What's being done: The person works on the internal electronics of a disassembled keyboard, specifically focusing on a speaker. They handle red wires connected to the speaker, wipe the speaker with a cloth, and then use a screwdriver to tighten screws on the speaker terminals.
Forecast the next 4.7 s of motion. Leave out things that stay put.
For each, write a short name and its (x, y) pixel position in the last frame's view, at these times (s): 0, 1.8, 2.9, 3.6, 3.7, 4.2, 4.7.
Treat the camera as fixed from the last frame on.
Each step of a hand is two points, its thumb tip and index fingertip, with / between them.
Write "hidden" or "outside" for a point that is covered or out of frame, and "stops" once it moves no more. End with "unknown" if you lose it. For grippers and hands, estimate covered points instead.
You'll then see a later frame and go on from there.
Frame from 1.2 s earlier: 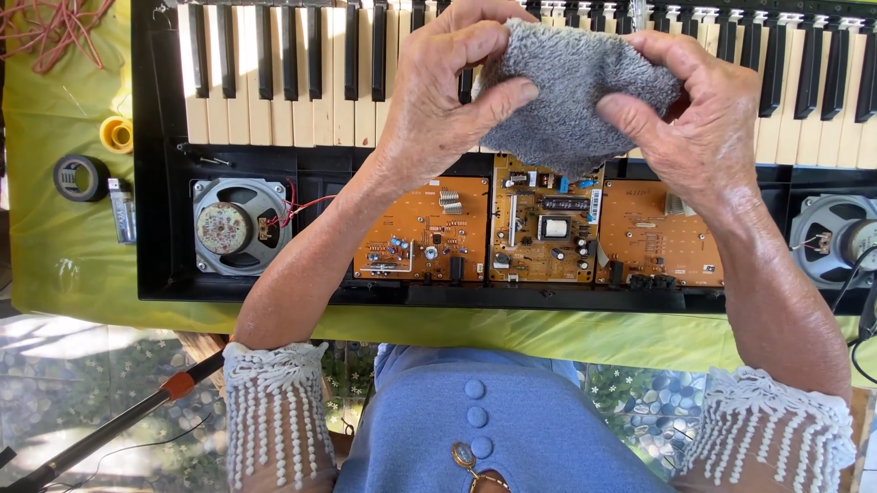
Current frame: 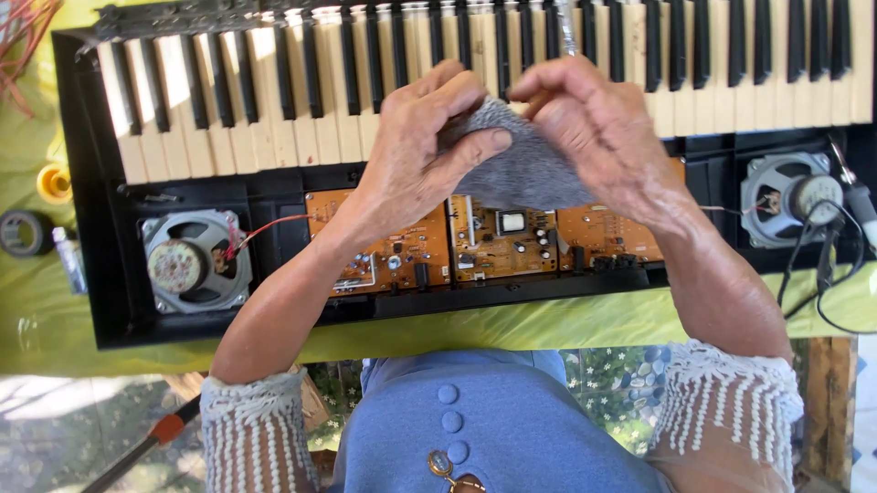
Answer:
red speaker wires: (263, 227) (263, 227) hidden (253, 235) (237, 235) (239, 239) (254, 221)
left hand: (508, 133)/(477, 134) (74, 313)/outside (190, 245)/(182, 237) (170, 238)/(178, 231) (182, 241)/(192, 235) (252, 258)/(214, 252) (235, 235)/(233, 235)
right hand: (533, 132)/(515, 103) outside (166, 256)/(175, 240) (211, 231)/(222, 225) (212, 266)/(214, 222) (211, 249)/(206, 243) (250, 227)/(233, 216)

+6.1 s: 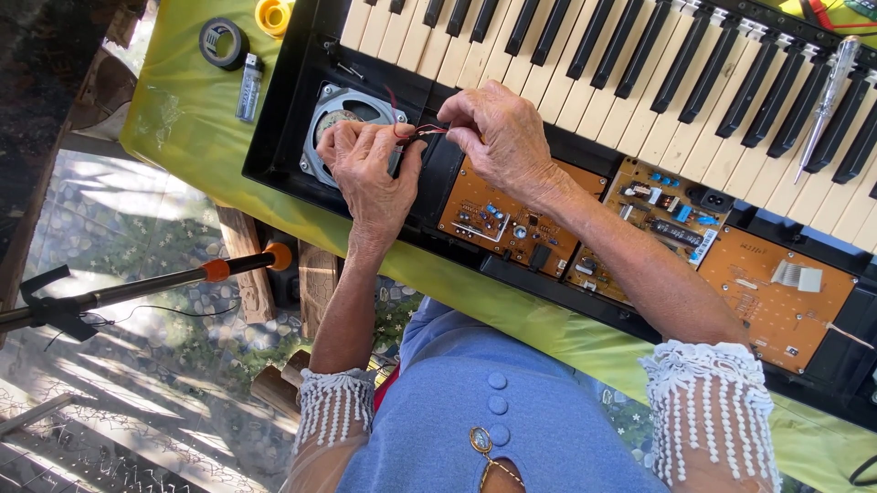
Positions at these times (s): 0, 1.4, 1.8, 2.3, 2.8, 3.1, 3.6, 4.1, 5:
red speaker wires: (430, 130) (392, 148) (379, 148) (378, 146) (379, 150) (377, 151) (376, 151) (380, 147) (384, 148)
left hand: (417, 133)/(412, 135) (381, 152)/(383, 146) (371, 146)/(368, 149) (359, 162)/(375, 152) (351, 173)/(365, 164) (351, 174)/(366, 164) (354, 164)/(363, 160) (356, 162)/(361, 164) (355, 165)/(362, 167)
right hand: (448, 132)/(445, 118) (391, 171)/(378, 132) (385, 151)/(394, 146) (404, 145)/(401, 137) (387, 150)/(400, 146) (389, 153)/(398, 146) (384, 150)/(397, 146) (389, 146)/(401, 141) (394, 154)/(405, 147)

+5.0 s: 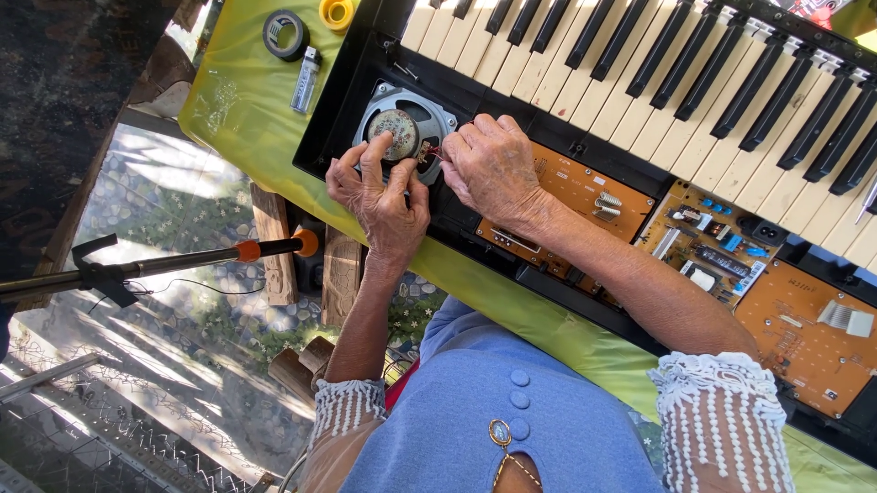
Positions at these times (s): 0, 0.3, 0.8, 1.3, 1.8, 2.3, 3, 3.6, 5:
red speaker wires: (436, 153) (436, 155) (436, 152) (436, 154) (518, 132) (515, 130) (497, 123) (502, 124) (511, 136)
right hand: (444, 159)/(456, 154) (444, 159)/(455, 155) (444, 168)/(455, 160) (439, 162)/(452, 159) (436, 161)/(446, 155) (435, 165)/(443, 158) (430, 164)/(437, 164) (438, 157)/(445, 152) (422, 157)/(430, 151)

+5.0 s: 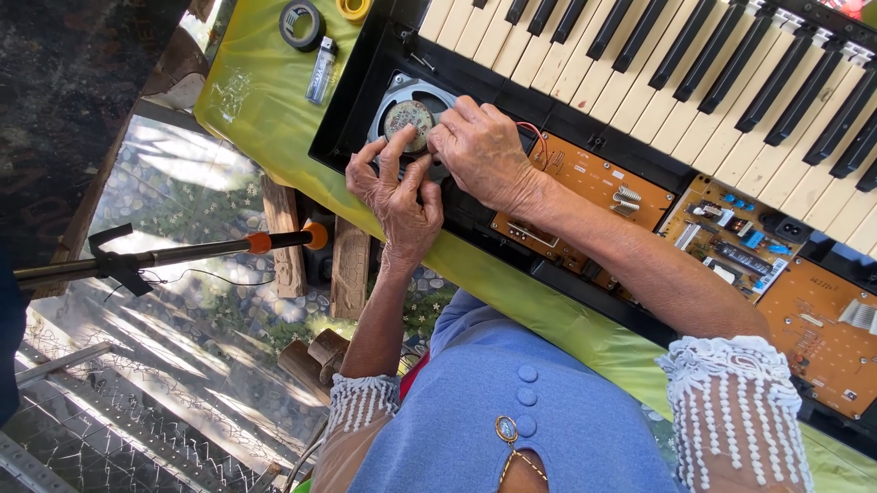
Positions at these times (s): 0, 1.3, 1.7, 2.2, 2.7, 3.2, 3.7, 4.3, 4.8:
red speaker wires: (528, 127) (532, 127) (533, 127) (534, 126) (529, 128) (533, 126) (531, 125) (544, 136) (489, 120)
left hand: (421, 172)/(432, 165) (427, 161)/(430, 160) (429, 149)/(426, 157) (428, 136)/(429, 139) (427, 136)/(434, 112) (423, 135)/(425, 151) (433, 144)/(433, 148) (428, 145)/(428, 161) (435, 156)/(429, 155)
right hand: (436, 148)/(445, 142) (430, 138)/(436, 126) (433, 134)/(434, 136) (434, 134)/(438, 138) (436, 130)/(443, 132) (441, 126)/(446, 129) (439, 131)/(446, 127) (454, 128)/(449, 127) (450, 170)/(439, 145)

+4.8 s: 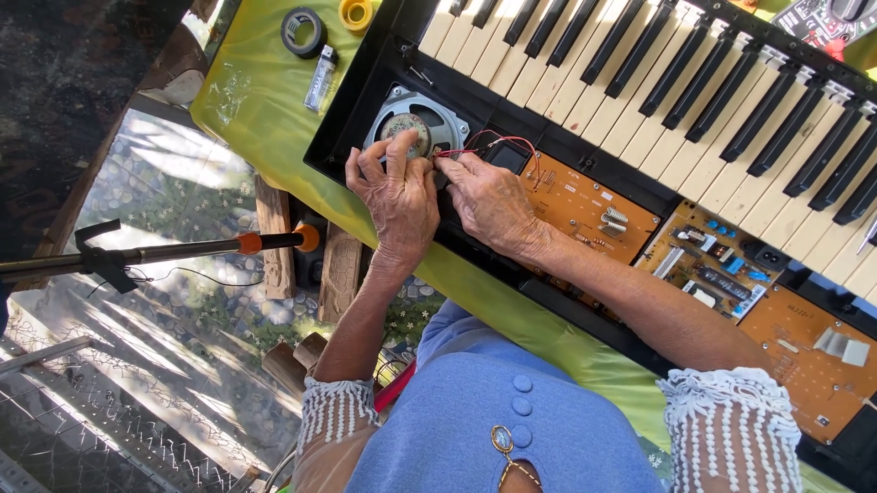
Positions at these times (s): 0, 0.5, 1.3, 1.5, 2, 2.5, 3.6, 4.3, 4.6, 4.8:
red speaker wires: (486, 138) (483, 137) (493, 137) (502, 136) (505, 135) (496, 138) (480, 141) stops
left hand: (432, 170)/(426, 170) (413, 185)/(421, 173) (422, 157)/(431, 150) (427, 152)/(436, 154) (417, 162)/(432, 161) (428, 170)/(422, 171) stops
right hand: (446, 185)/(436, 160) (436, 175)/(439, 168) (435, 164)/(444, 168) (436, 167)/(447, 171) (443, 160)/(451, 162) (443, 163)/(452, 164) (447, 178)/(448, 171) (449, 192)/(440, 165) (445, 183)/(439, 168) (438, 168)/(444, 172)

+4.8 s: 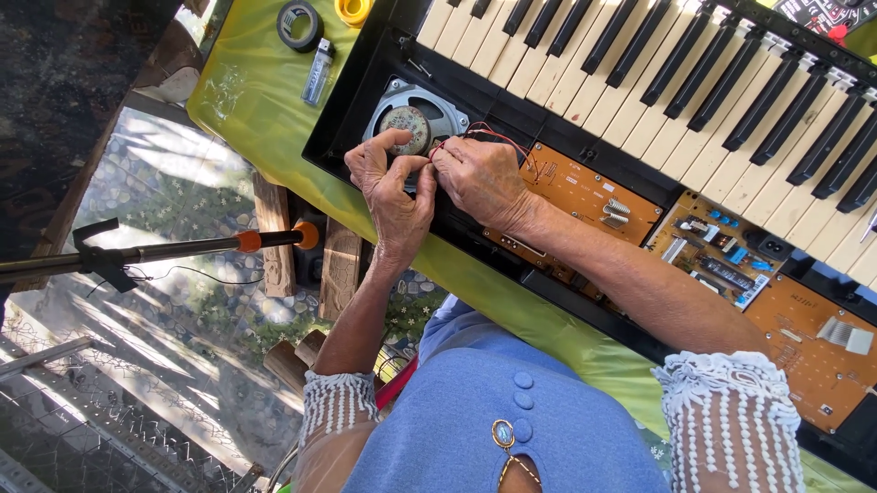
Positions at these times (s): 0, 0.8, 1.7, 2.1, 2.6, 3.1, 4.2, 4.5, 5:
red speaker wires: (480, 131) (486, 127) (492, 122) (482, 121) (480, 123) (481, 126) (489, 127) (488, 130) (502, 130)
left hand: (428, 164)/(425, 168) (424, 162)/(426, 155) (426, 167)/(433, 148) (427, 168)/(435, 148) (426, 164)/(435, 147) (430, 165)/(435, 151) (425, 144)/(425, 164) (423, 153)/(426, 166) (418, 158)/(427, 174)
right hand: (437, 162)/(442, 165) (432, 157)/(441, 164) (435, 155)/(441, 154) (437, 155)/(436, 152) (435, 155)/(434, 154) (440, 152)/(438, 151) (449, 156)/(447, 164) (447, 152)/(446, 162) (450, 154)/(448, 140)

